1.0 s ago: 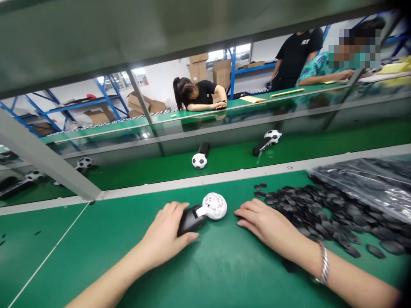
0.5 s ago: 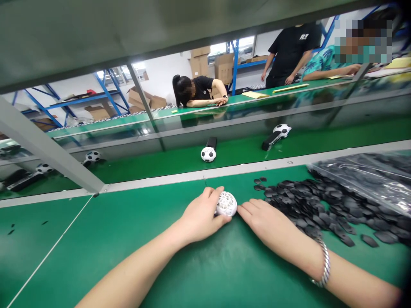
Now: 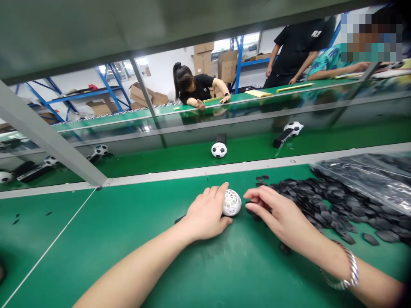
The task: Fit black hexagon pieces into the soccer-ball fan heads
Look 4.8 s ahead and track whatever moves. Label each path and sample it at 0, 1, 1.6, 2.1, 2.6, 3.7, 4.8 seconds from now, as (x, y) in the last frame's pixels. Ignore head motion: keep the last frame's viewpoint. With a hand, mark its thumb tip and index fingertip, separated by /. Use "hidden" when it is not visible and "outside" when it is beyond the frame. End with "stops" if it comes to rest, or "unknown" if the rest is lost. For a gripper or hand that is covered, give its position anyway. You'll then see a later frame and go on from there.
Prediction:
black hexagon piece: (247, 202) (233, 212) (232, 214) (220, 210) (220, 212) (219, 214) hidden
black hexagon piece: hidden hidden hidden (249, 204) (236, 213) (235, 217) (221, 215)
left hand: (231, 221)/(228, 184) (235, 217)/(230, 188) (227, 219)/(231, 190) (210, 205)/(238, 191) (240, 223)/(232, 191) (241, 230)/(235, 193) (230, 227)/(244, 202)
right hand: (248, 203)/(243, 201) (235, 211)/(240, 216) (248, 208)/(249, 204) (254, 206)/(247, 209) (236, 211)/(241, 214) (245, 208)/(252, 211) (251, 211)/(243, 214)

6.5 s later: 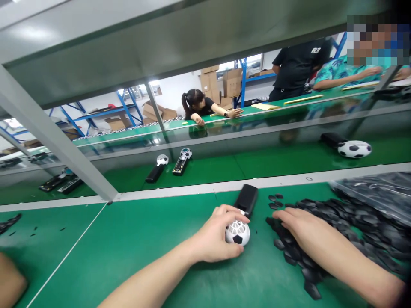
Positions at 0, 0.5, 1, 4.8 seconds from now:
soccer-ball fan with black handle: (240, 225) (242, 223) (246, 231) (206, 172)
pile of black hexagon pieces: (344, 231) (344, 231) (344, 231) outside
black hexagon piece: (238, 240) (228, 233) (231, 242) hidden
right hand: (286, 222)/(271, 222) (266, 233)/(257, 228) (263, 231)/(264, 238) (307, 271)/(301, 225)

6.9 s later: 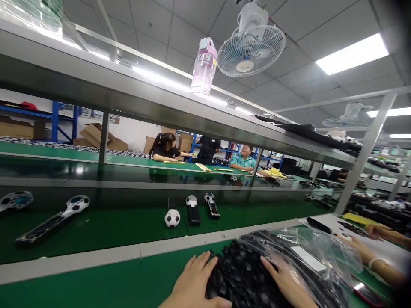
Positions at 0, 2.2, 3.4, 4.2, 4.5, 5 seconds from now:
soccer-ball fan with black handle: (12, 203) (12, 203) (97, 205) (117, 220) (95, 300) outside
pile of black hexagon pieces: (241, 275) (207, 303) (241, 298) stops
left hand: (231, 307)/(220, 257) (198, 299)/(195, 287) (100, 241)/(112, 230) (110, 253)/(112, 226) outside/(107, 301) outside/(134, 262)

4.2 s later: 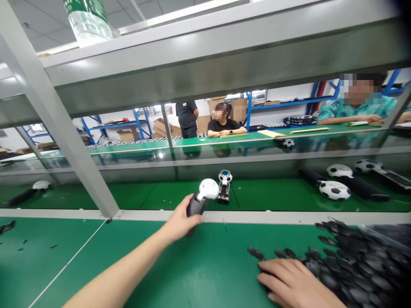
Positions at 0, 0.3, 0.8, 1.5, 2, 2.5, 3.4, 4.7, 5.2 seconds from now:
soccer-ball fan with black handle: (203, 195) (215, 256) (222, 260) (250, 273) (261, 293) (262, 292) (254, 286) (256, 283) (259, 290)
black hexagon piece: hidden hidden hidden (289, 270) outside (267, 307) (254, 304) (245, 292) (241, 291)
left hand: (201, 216)/(196, 195) (206, 292)/(211, 250) (231, 286)/(222, 226) (249, 297)/(252, 245) outside/(265, 260) outside/(267, 263) (235, 288)/(259, 258) outside/(265, 264) outside/(270, 272)
right hand: (273, 288)/(261, 279) (291, 276)/(287, 277) (258, 258)/(246, 251) (289, 269)/(279, 260) outside outside/(274, 287) (284, 278)/(280, 279) (271, 298)/(266, 273) (293, 291)/(289, 285)

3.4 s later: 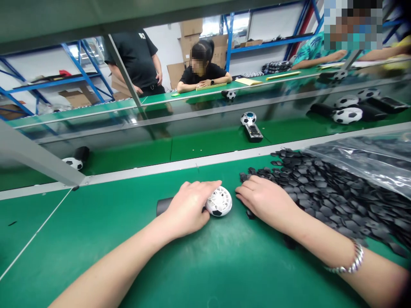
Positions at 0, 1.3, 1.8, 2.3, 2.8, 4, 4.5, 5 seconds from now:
black hexagon piece: (217, 213) (211, 208) (207, 208) hidden hidden hidden hidden hidden
black hexagon piece: hidden (227, 211) (223, 213) (213, 214) (213, 214) (208, 212) (210, 214) (211, 215)
black hexagon piece: hidden hidden hidden hidden (239, 200) (235, 210) (235, 208) (229, 216)
left hand: (203, 208)/(223, 184) (228, 215)/(227, 187) (218, 221)/(230, 191) (217, 222)/(232, 198) (218, 224)/(232, 198) (220, 227)/(225, 194) (221, 227)/(228, 194) (232, 230)/(228, 194)
right hand: (241, 193)/(238, 195) (229, 207)/(227, 193) (246, 199)/(244, 196) (255, 196)/(243, 197) (238, 202)/(234, 204) (239, 211)/(235, 215) (239, 209)/(234, 212) (230, 213)/(232, 218)

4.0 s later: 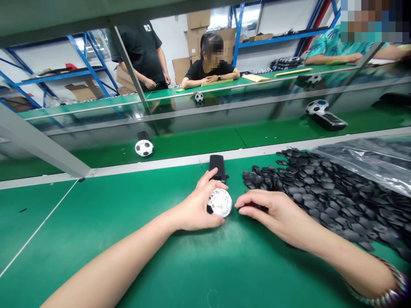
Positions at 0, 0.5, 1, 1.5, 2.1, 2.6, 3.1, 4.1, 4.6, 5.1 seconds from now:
soccer-ball fan with black handle: (219, 198) (221, 199) (221, 199) (221, 196) (203, 180) (220, 195) (221, 200) (216, 195) (219, 196) (219, 197)
black hexagon piece: (238, 208) (238, 206) (231, 213) (227, 208) (207, 189) (220, 209) (212, 214) (206, 207) hidden hidden
black hexagon piece: hidden hidden hidden hidden hidden hidden (233, 198) (231, 209) (225, 206) (224, 208)
left hand: (222, 223)/(229, 191) (223, 223)/(231, 192) (234, 227)/(231, 191) (231, 219)/(232, 192) (208, 195)/(211, 179) (226, 220)/(226, 186) (218, 228)/(230, 194) (209, 216)/(224, 188) (230, 216)/(227, 194) (229, 218)/(227, 194)
right hand: (242, 208)/(237, 212) (242, 207)/(237, 210) (233, 210)/(234, 215) (230, 206)/(235, 211) (233, 187)/(225, 188) (245, 191)/(237, 194) (238, 201)/(235, 204) (233, 209)/(232, 214) (227, 205)/(225, 206) (226, 207)/(226, 209)

